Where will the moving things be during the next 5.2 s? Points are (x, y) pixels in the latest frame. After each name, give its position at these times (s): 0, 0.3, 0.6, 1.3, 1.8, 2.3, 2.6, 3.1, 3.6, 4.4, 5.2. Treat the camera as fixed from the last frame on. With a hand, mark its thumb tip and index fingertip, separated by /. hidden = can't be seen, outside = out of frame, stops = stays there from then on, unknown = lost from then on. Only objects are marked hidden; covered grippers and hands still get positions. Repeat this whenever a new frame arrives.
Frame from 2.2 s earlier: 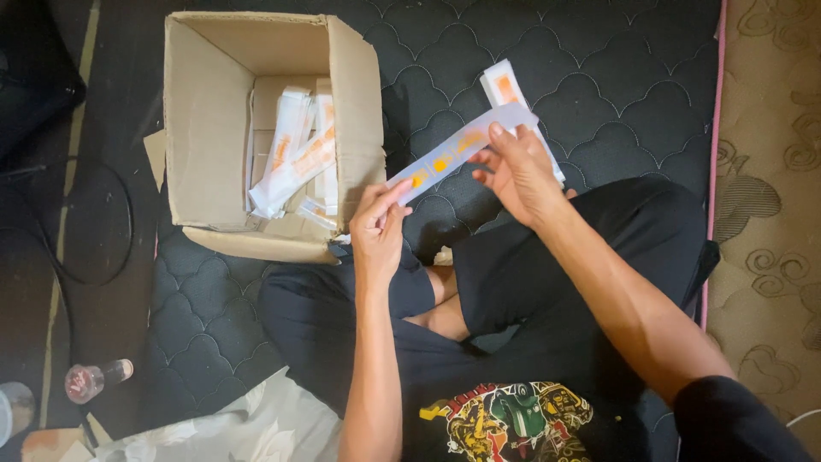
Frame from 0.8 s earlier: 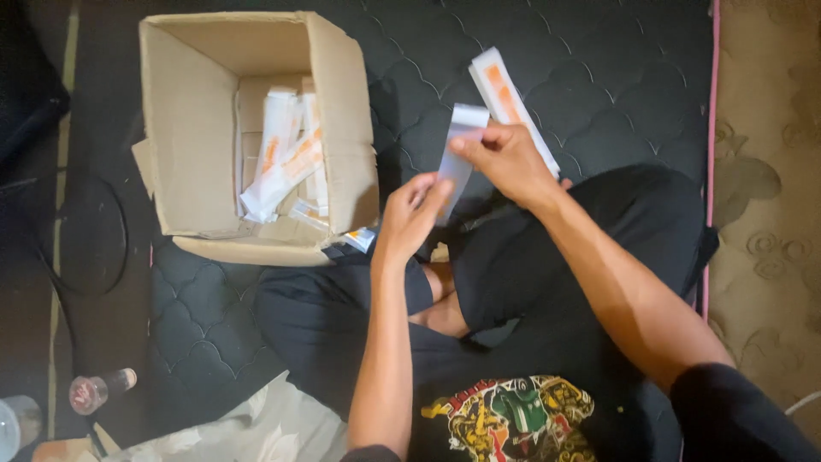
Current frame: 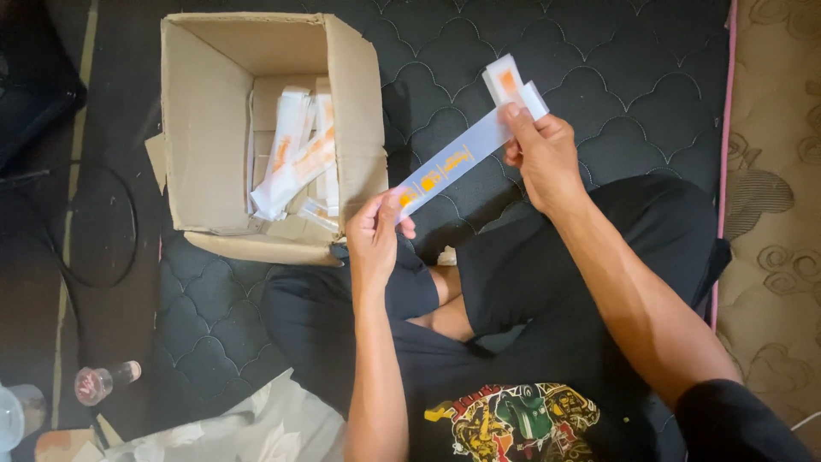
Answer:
translucent plastic sleeve with orange print: (462, 154) (465, 141) (460, 154) (453, 202) (472, 216) (477, 201) (483, 201) (502, 146) (486, 167) (455, 195) (411, 174)
left hand: (392, 196)/(405, 188) (394, 191)/(404, 180) (389, 197)/(401, 187) (425, 186)/(431, 177) (437, 165)/(446, 159) (458, 152)/(465, 161) (457, 151)/(465, 160) (466, 200)/(469, 199) (450, 202)/(446, 188) (418, 155)/(433, 177) (335, 188)/(387, 203)
right hand: (509, 105)/(499, 121) (465, 147)/(470, 160) (507, 114)/(504, 139) (443, 194)/(433, 187) (444, 165)/(444, 155) (467, 129)/(466, 127) (456, 128)/(457, 130) (544, 68)/(530, 74) (505, 101)/(508, 107) (440, 152)/(447, 187) (472, 183)/(467, 179)

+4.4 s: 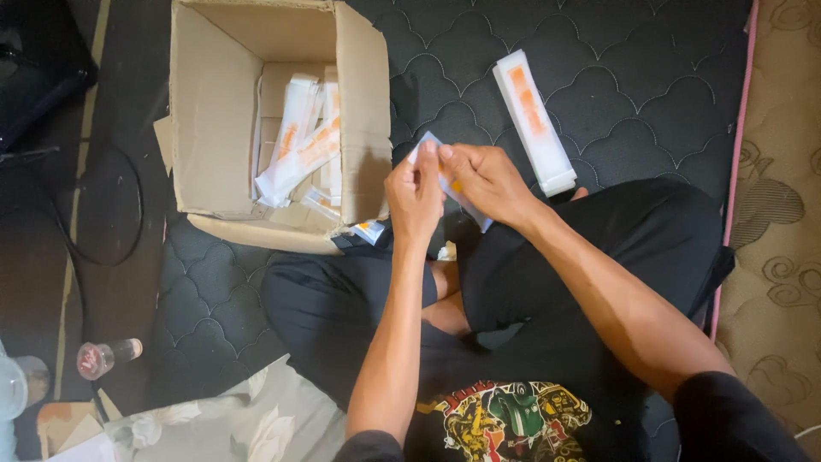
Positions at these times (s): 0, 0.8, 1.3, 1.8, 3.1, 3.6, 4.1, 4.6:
translucent plastic sleeve with orange print: (459, 190) (416, 167) (434, 194) (443, 186) (473, 176) (462, 166) (454, 143) (447, 162)
left hand: (424, 148)/(438, 171) (339, 177)/(391, 194) (381, 192)/(384, 174) (368, 199)/(378, 181) (466, 183)/(471, 176) (394, 197)/(402, 200) (387, 180)/(402, 178) (379, 200)/(387, 197)
right hand: (447, 146)/(452, 182) (477, 179)/(472, 174) (494, 190)/(492, 189) (501, 167)/(499, 164) (498, 146)/(498, 130) (525, 110)/(533, 99) (536, 132)/(476, 151) (509, 111)/(514, 142)

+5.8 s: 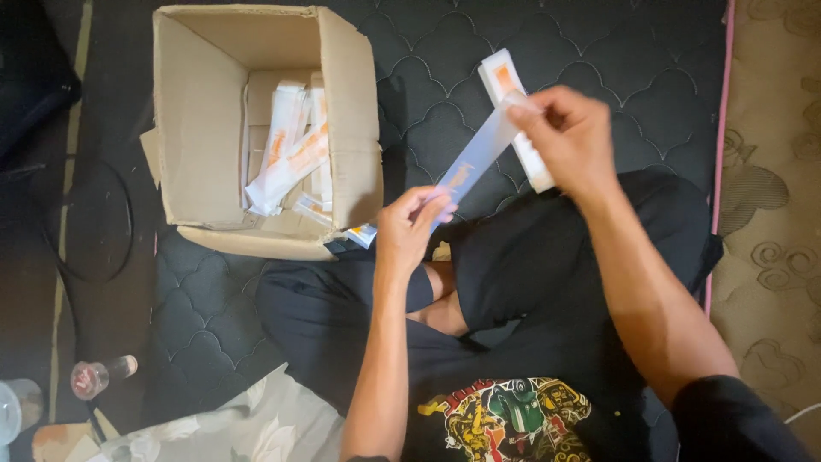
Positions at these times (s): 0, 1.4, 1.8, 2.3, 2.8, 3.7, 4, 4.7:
translucent plastic sleeve with orange print: (475, 159) (521, 120) (518, 123) (529, 119) (514, 114) stops
translucent plastic sleeve with orange print: hidden hidden hidden hidden hidden (293, 158) (300, 149) (312, 156)
left hand: (450, 199)/(450, 193) (512, 142)/(495, 127) (523, 149)/(500, 123) (518, 95)/(519, 88) (517, 125)/(528, 97) (364, 183)/(345, 177) (344, 167)/(328, 162) (322, 166)/(327, 174)
right hand: (512, 110)/(517, 105) (539, 99)/(526, 102) (532, 109)/(524, 107) (550, 83)/(534, 80) (504, 128)/(485, 100) (350, 200)/(350, 158) (358, 200)/(357, 154) (357, 206)/(349, 160)

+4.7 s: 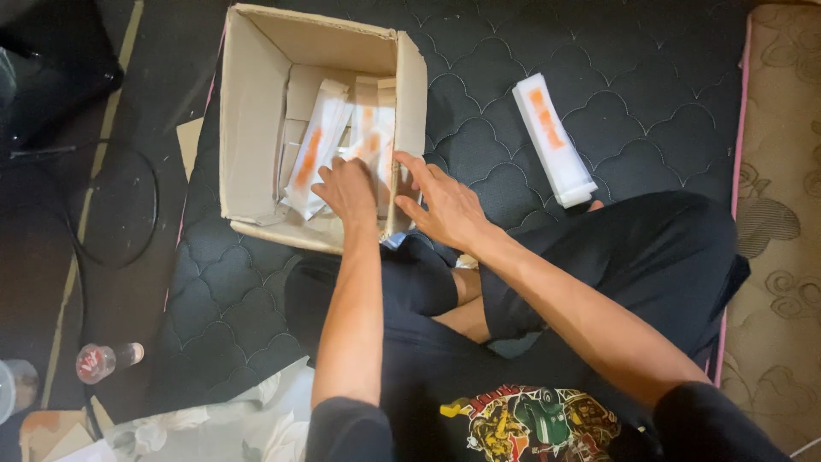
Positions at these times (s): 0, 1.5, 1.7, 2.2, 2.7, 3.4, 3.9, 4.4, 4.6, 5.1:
translucent plastic sleeve with orange print: (367, 149) (553, 163) (549, 149) (533, 141) (581, 129) (536, 142) (536, 144) (536, 143) (523, 139) (535, 128)
left hand: (357, 167)/(360, 176) (502, 179)/(509, 188) (463, 202)/(469, 206) (409, 187)/(418, 184) (448, 179)/(457, 175) (406, 187)/(414, 184) (422, 194)/(419, 184) (417, 184)/(424, 188) (428, 191)/(435, 164) (461, 198)/(454, 195)
right hand: (400, 202)/(397, 157) (527, 148)/(517, 146) (564, 113)/(559, 123) (557, 117)/(551, 124) (470, 187)/(495, 211) (536, 130)/(535, 147) (543, 127)/(540, 138) (598, 107)/(541, 113) (535, 135)/(546, 106) (479, 170)/(474, 177)

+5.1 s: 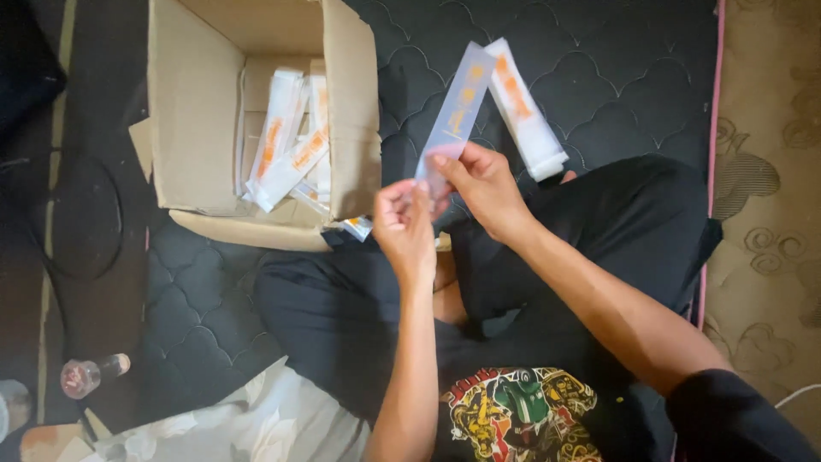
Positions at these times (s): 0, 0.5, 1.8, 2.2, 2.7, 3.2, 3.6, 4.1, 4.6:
translucent plastic sleeve with orange print: (454, 118) (452, 164) (439, 127) (442, 101) (431, 128) (460, 186) (450, 183) (469, 149) (448, 150)
left hand: (422, 186)/(416, 183) (448, 225)/(455, 230) (451, 132)/(436, 91) (413, 166)/(426, 160) (418, 144)/(411, 109) (445, 220)/(443, 194) (444, 161)/(456, 182) (438, 226)/(443, 221) (403, 205)/(400, 180)
right hand: (434, 157)/(430, 164) (450, 113)/(443, 128) (474, 126)/(478, 140) (491, 127)/(475, 126) (448, 159)/(449, 191) (482, 99)/(473, 131) (437, 142)/(448, 164) (487, 76)/(480, 95) (500, 82)/(482, 81)

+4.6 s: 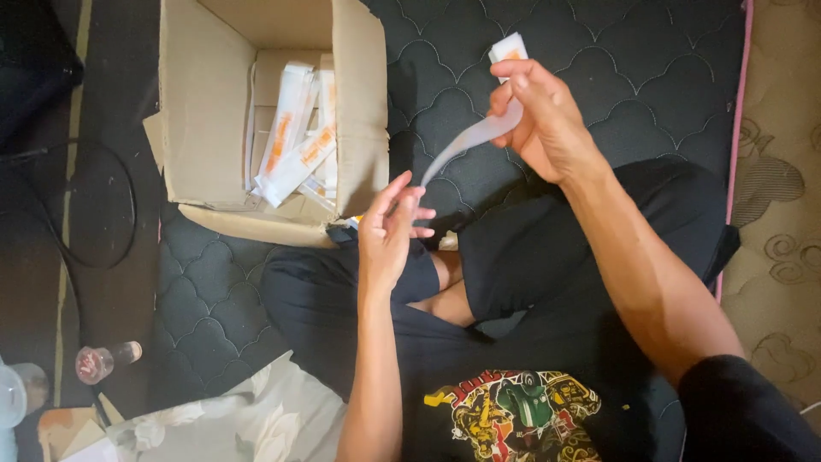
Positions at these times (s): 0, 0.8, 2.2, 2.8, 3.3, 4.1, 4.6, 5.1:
translucent plastic sleeve with orange print: (457, 144) (465, 146) (444, 144) (450, 161) (435, 166) (397, 152) (453, 124) (498, 122)
left hand: (410, 200)/(408, 173) (452, 165)/(458, 168) (370, 189)/(377, 175) (467, 173)/(461, 165) (448, 166)/(447, 163) (332, 151)/(339, 149) (436, 173)/(437, 160) (496, 195)/(509, 177)
right hand: (512, 75)/(493, 73) (490, 100)/(501, 86) (508, 85)/(497, 92) (455, 167)/(450, 157) (481, 142)/(451, 145) (483, 135)/(478, 126) (529, 73)/(547, 61) (489, 119)/(508, 87)

